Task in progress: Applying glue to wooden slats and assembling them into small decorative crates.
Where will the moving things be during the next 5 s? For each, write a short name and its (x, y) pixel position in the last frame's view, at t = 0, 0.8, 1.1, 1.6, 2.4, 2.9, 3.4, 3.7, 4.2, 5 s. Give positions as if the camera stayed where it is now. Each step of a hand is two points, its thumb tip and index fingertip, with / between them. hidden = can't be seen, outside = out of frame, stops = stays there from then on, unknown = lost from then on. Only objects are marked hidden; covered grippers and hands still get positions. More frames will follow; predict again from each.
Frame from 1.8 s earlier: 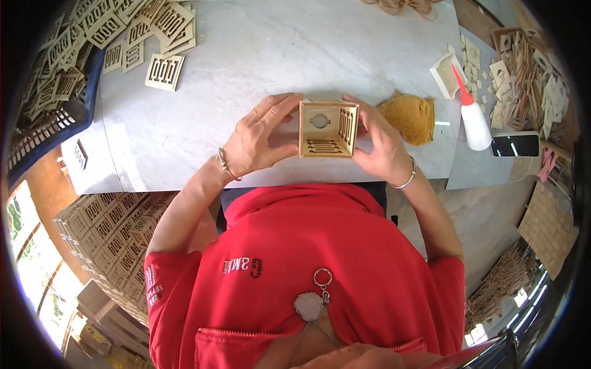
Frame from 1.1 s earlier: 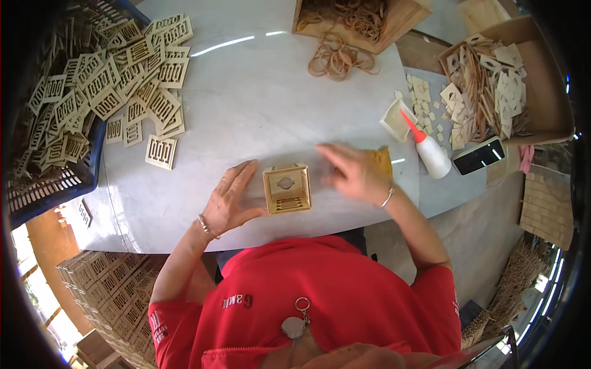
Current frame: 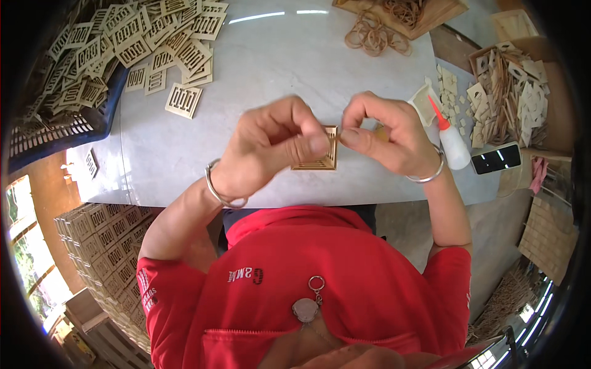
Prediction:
tan rubber band: (335, 137) (287, 125) hidden hidden hidden hidden hidden hidden hidden hidden
tan rubber band: hidden hidden hidden (375, 49) (316, 155) (317, 157) (316, 174) (317, 168) hidden hidden
left hand: (319, 148)/(316, 133) (274, 152)/(272, 151) (287, 158)/(293, 144) (279, 155)/(283, 147) (299, 170)/(291, 151) (293, 173)/(281, 155) (293, 171)/(292, 168) (295, 166)/(291, 159) (285, 142)/(283, 142) (286, 155)/(281, 129)
right hand: (341, 141)/(354, 137) (340, 159)/(345, 148) (337, 158)/(337, 148) (375, 54)/(379, 51) (346, 161)/(356, 149) (343, 173)/(358, 157) (341, 173)/(349, 168) (338, 167)/(343, 163) (347, 141)/(341, 143) (340, 144)/(335, 132)

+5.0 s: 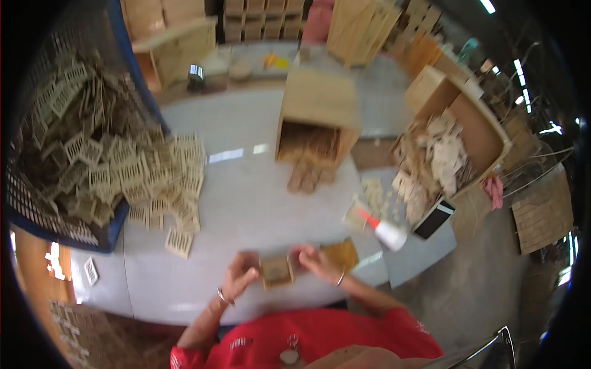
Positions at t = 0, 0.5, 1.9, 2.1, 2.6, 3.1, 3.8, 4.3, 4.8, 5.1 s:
small slatted wooden crate: (276, 271) (278, 265) (278, 261) (277, 264) (283, 266) (249, 296) (137, 361) stops
left hand: (260, 274)/(253, 257) (266, 282)/(259, 251) (268, 283)/(260, 262) (266, 281)/(262, 268) (256, 276)/(266, 275) (245, 311)/(233, 298) (143, 366)/(140, 367) (143, 361)/(140, 363) (150, 311)/(139, 306) (184, 244)/(176, 223)
right hand: (297, 259)/(293, 251) (293, 278)/(288, 246) (293, 279)/(291, 259) (293, 275)/(288, 263) (306, 270)/(293, 269) (276, 302)/(261, 277) (266, 300)/(253, 287) (273, 299)/(261, 286) (327, 254)/(322, 241) (397, 227)/(401, 214)

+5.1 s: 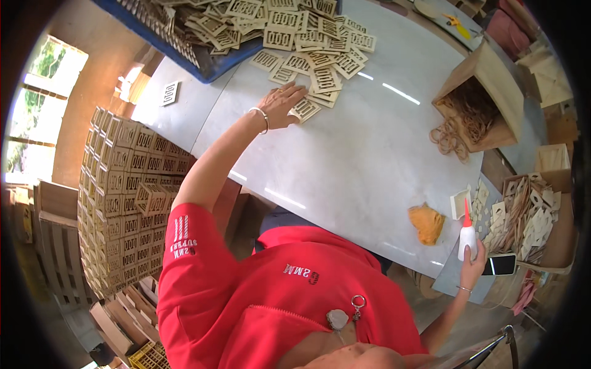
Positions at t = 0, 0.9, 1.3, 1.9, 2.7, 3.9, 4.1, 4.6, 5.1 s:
white glue bottle with red nozzle: (467, 240) (495, 257) (469, 221) (445, 207) (459, 225) (450, 237) (449, 238) (460, 232) (454, 235)
slotted wooden panel: (305, 109) (280, 133) (357, 179) (370, 202) (366, 201) (366, 191) (364, 188) (369, 163) (369, 163)
left hand: (296, 117)/(304, 92) (269, 136)/(264, 135) (344, 179)/(339, 178) (362, 199)/(357, 198) (356, 197)/(355, 198) (352, 182)/(355, 186) (353, 179)/(356, 184) (336, 146)/(342, 137) (300, 140)/(315, 124)
right hand: (468, 247)/(478, 240) (497, 263)/(505, 260) (488, 233)/(485, 214) (460, 220)/(477, 189) (470, 240)/(489, 208) (465, 253)/(476, 212) (466, 255)/(474, 213) (475, 246)/(475, 216) (470, 248)/(470, 219)

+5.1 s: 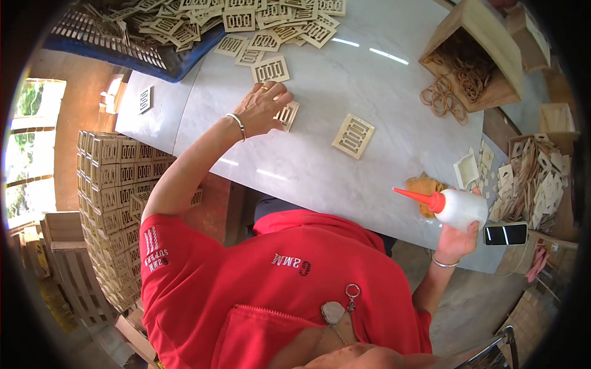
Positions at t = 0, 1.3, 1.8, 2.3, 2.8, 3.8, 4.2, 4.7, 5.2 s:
white glue bottle with red nozzle: (458, 208) (447, 210) (456, 215) (467, 212) (463, 213) (458, 220) (459, 212) (452, 217) (445, 213)
slotted wooden panel: (285, 115) (358, 199) (361, 197) (369, 195) (369, 191) (340, 139) stops
slotted wooden panel: (293, 97) (293, 97) (293, 97) (293, 97) (293, 97) (293, 97) (281, 100) (274, 121) (362, 202)
left hand: (279, 120)/(292, 101) (345, 190)/(344, 187) (344, 186)/(345, 184) (341, 178)/(344, 177) (339, 171)/(343, 173) (322, 128)/(320, 126) (266, 109)/(283, 85) (269, 118)/(270, 103) (339, 176)/(339, 177)
right hand: (477, 223)/(476, 188) (462, 235)/(488, 182) (467, 236)/(495, 191) (484, 230)/(494, 193) (479, 228)/(486, 190) (477, 238)/(478, 198) (477, 225)/(474, 191) (471, 233)/(473, 195) (458, 237)/(482, 188)

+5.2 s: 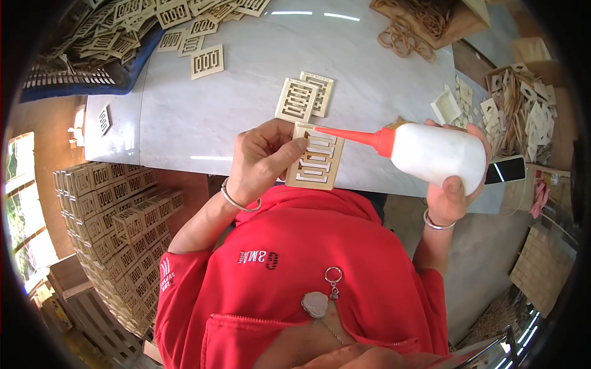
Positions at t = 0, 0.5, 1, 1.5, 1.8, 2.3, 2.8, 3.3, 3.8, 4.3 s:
white glue bottle with red nozzle: (432, 155) (428, 152) (450, 161) (448, 152) (445, 161) (443, 174) (447, 164) (442, 146) (441, 149) (434, 136)
slotted wooden panel: (315, 157) (323, 160) (323, 158) (327, 157) (325, 155) (319, 142) (283, 114) stops
slotted wooden panel: (207, 62) (207, 62) (207, 62) (207, 62) (207, 62) (207, 62) (207, 62) (208, 53) (213, 57) (332, 136)
left hand: (302, 140)/(303, 140) (310, 145)/(311, 146) (301, 141)/(305, 141) (298, 138)/(307, 137) (296, 134)/(304, 135) (291, 123)/(299, 127) (270, 104)/(266, 100) (215, 70)/(209, 56) (204, 60)/(208, 64) (307, 134)/(307, 135)
right hand: (454, 180)/(468, 120) (446, 173)/(468, 117) (468, 180)/(480, 133) (471, 165)/(467, 125) (469, 176)/(466, 130) (466, 192)/(465, 138) (471, 179)/(461, 137) (467, 158)/(455, 124) (466, 160)/(455, 125) (457, 157)/(465, 106)

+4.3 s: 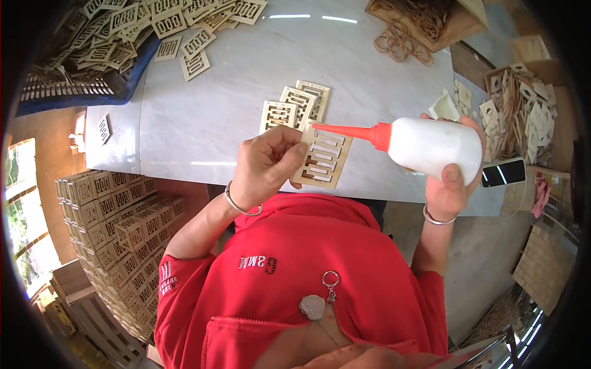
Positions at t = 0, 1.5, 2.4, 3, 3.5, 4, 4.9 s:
white glue bottle with red nozzle: (428, 148) (449, 162) (466, 160) (465, 153) stops
slotted wooden panel: (322, 155) (332, 161) (329, 152) (330, 159) (326, 162) (329, 160) (337, 155)
square wooden base piece: hidden hidden (462, 96) (462, 96) (461, 102) (467, 106) (406, 100)
left hand: (302, 146)/(303, 147) (297, 144)/(308, 148) (299, 142)/(306, 146) (307, 150)/(310, 154) (304, 156)/(305, 159) (308, 155)/(310, 156) (318, 164)/(316, 146)
right hand: (452, 167)/(462, 113) (472, 175)/(469, 135) (488, 176)/(478, 153) (474, 126)/(476, 120) (458, 104)/(462, 97) (468, 109)/(472, 106) (419, 106)/(421, 98)

